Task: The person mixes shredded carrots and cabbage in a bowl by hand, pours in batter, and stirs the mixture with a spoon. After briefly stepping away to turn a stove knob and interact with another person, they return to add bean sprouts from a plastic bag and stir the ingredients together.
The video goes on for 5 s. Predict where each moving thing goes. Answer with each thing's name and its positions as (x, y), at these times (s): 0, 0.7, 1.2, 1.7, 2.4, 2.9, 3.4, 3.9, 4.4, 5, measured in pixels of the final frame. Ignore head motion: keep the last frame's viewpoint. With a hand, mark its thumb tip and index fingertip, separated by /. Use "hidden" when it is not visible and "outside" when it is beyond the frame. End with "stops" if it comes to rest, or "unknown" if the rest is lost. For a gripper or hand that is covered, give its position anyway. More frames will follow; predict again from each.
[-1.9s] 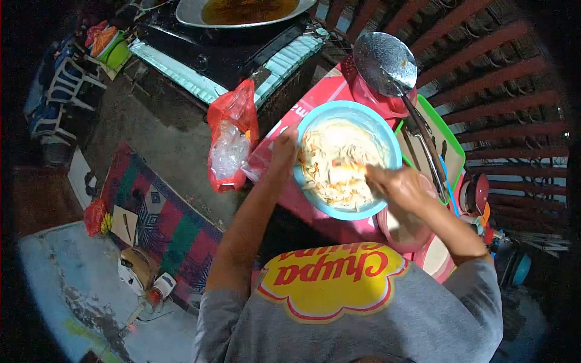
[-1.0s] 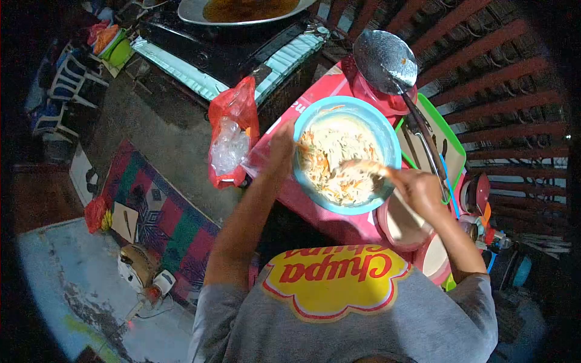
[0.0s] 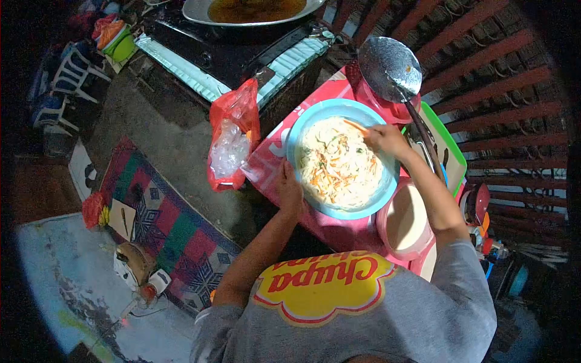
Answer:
orange plastic spoon: (357, 128) (378, 132) (348, 184) (339, 126) (353, 161) (372, 162) (389, 154) (368, 166) (359, 139) (343, 123)
left hand: (287, 161)/(286, 156) (292, 179)/(294, 170) (294, 129)/(303, 128) (289, 167)/(296, 161) (293, 141)/(304, 140) (296, 184)/(300, 175) (297, 184)/(298, 171) (295, 181)/(298, 169) (287, 153)/(287, 141) (295, 175)/(289, 165)
right hand: (371, 135)/(370, 136) (390, 141)/(390, 138) (380, 197)/(365, 182) (351, 131)/(349, 126) (377, 180)/(368, 164) (380, 171)/(381, 167) (395, 163)/(395, 161) (380, 178)/(381, 168) (372, 151)/(372, 143) (362, 132)/(364, 127)

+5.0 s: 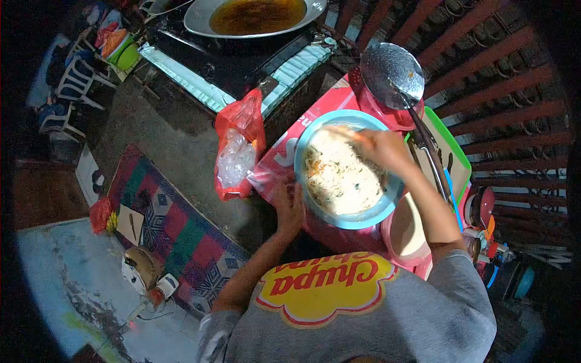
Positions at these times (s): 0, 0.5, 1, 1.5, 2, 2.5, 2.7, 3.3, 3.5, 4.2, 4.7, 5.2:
orange plastic spoon: (346, 133) (359, 143) (357, 174) (338, 135) (367, 198) (351, 169) (367, 160) (369, 154) (355, 166) (356, 170) (344, 134) (384, 183)
left hand: (300, 185)/(294, 175) (305, 195)/(297, 178) (301, 142)/(309, 132) (296, 184)/(295, 172) (301, 144)/(309, 137) (298, 191)/(301, 182) (300, 192)/(302, 181) (308, 203)/(303, 187) (308, 202)/(301, 183) (297, 159)/(300, 148) (300, 183)/(302, 173) (298, 157)/(303, 151)
right hand: (365, 142)/(366, 137) (373, 152)/(372, 142) (374, 188)/(368, 176) (354, 139)/(352, 135) (387, 211)/(379, 196) (366, 185)/(364, 176) (374, 167)/(378, 170) (380, 166)/(379, 161) (363, 176)/(361, 169) (372, 185)/(368, 173) (360, 139)/(358, 135) (407, 193)/(400, 185)

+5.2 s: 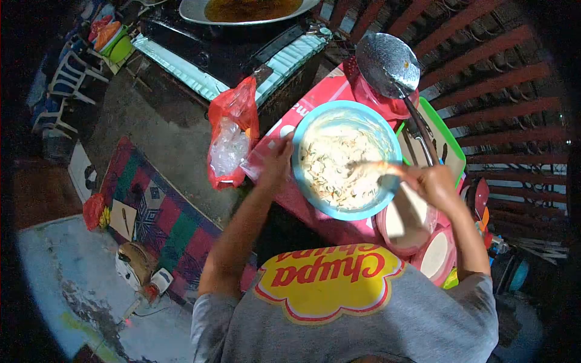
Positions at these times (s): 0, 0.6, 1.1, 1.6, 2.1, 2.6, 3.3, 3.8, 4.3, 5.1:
orange plastic spoon: (380, 169) (353, 165) (360, 160) (338, 168) (355, 163) (349, 131) (342, 127) (382, 138) (358, 173) (365, 157)
left hand: (293, 144)/(298, 137) (290, 140)/(295, 135) (293, 140)/(302, 135) (292, 140)/(301, 135) (291, 144)/(295, 138) (294, 170)/(296, 161) (288, 146)/(295, 141) (299, 167)/(300, 158) (292, 135)/(296, 128) (290, 149)/(294, 140)
right hand: (403, 180)/(397, 171) (379, 172)/(369, 164) (377, 172)/(371, 166) (352, 181)/(351, 175) (365, 175)/(365, 167) (356, 142)/(355, 137) (349, 135)/(345, 130) (398, 147)/(395, 138) (384, 185)/(371, 172) (377, 165)/(378, 160)

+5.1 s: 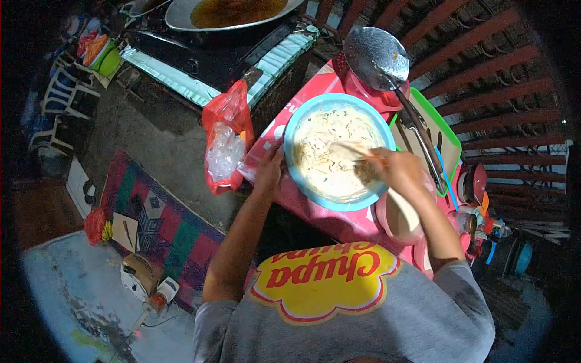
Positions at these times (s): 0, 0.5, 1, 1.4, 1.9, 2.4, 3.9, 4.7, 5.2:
orange plastic spoon: (360, 152) (362, 165) (356, 159) (341, 124) (372, 129) (368, 148) (369, 149) (359, 177) (343, 170)
left hand: (285, 149)/(289, 140) (293, 173)/(289, 158) (286, 162)/(285, 149) (289, 166)/(293, 158) (292, 172)/(296, 168) (283, 146)/(286, 141) (286, 158)/(290, 149) (289, 166)/(291, 156) (290, 166)/(294, 158)
right hand: (372, 158)/(373, 154) (377, 171)/(376, 163) (366, 170)/(365, 157) (347, 131)/(345, 127) (383, 138)/(383, 133) (381, 160)/(375, 151) (380, 155)/(374, 145) (384, 188)/(370, 176) (360, 181)/(355, 172)

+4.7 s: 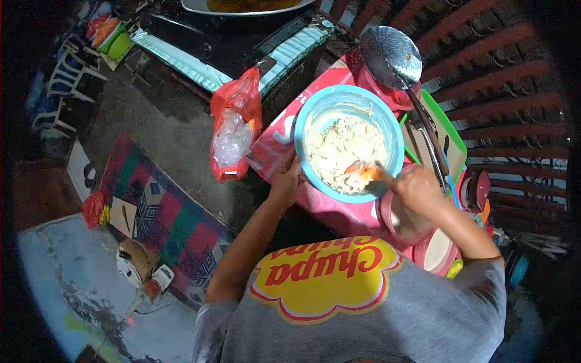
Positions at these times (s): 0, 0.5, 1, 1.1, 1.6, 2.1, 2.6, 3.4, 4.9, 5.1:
light blue mixing bowl: (350, 144) (349, 143) (348, 143) (349, 143) (348, 145) (348, 152) (320, 293) (267, 302) (257, 284) (257, 284)
orange plastic spoon: (368, 172) (354, 165) (354, 156) (361, 167) (286, 289) stops
clear plastic bag of bean sprouts: hidden hidden hidden hidden hidden outside outside outside (269, 343) (269, 337)
left hand: (299, 156)/(301, 146) (300, 156)/(304, 149) (300, 154)/(302, 149) (301, 155)/(303, 149) (302, 156)/(302, 151) (304, 183)/(305, 179) (291, 344)/(290, 333) (285, 324)/(280, 317) (278, 324)/(279, 322) (281, 317)/(282, 315)
right hand: (393, 184)/(380, 171) (369, 176)/(365, 167) (362, 169)/(359, 161) (370, 186)/(366, 174) (393, 126)/(397, 118) (385, 103)/(382, 108) (371, 162)/(352, 120) (239, 284)/(246, 269) (270, 332)/(263, 339) (270, 327)/(264, 333)

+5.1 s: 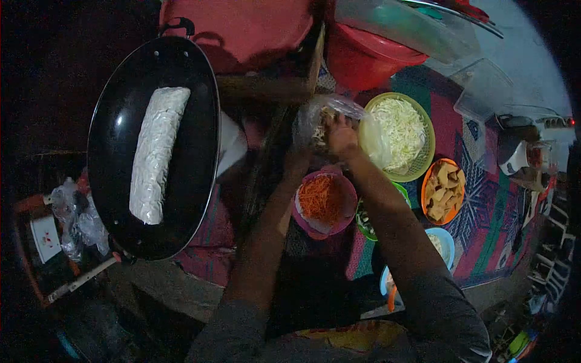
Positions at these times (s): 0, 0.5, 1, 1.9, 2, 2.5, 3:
clear plastic bag of bean sprouts: (324, 127) (330, 131) (336, 137) (338, 133) (338, 133) (338, 133) (332, 126)
handful of bean sprouts: hidden hidden (338, 123) (432, 265) (422, 258) (427, 255) (427, 255)
left hand: (309, 154)/(304, 151) (312, 148)/(300, 141) (313, 152)/(311, 150) (300, 159)/(290, 146) (302, 170)/(289, 155) (341, 188)/(330, 170) (306, 144)/(287, 130)
right hand: (327, 139)/(326, 116) (329, 138)/(330, 122) (331, 130)/(334, 116) (438, 257)/(437, 245) (432, 261)/(434, 251) (431, 264)/(436, 261) (351, 156)/(348, 149)

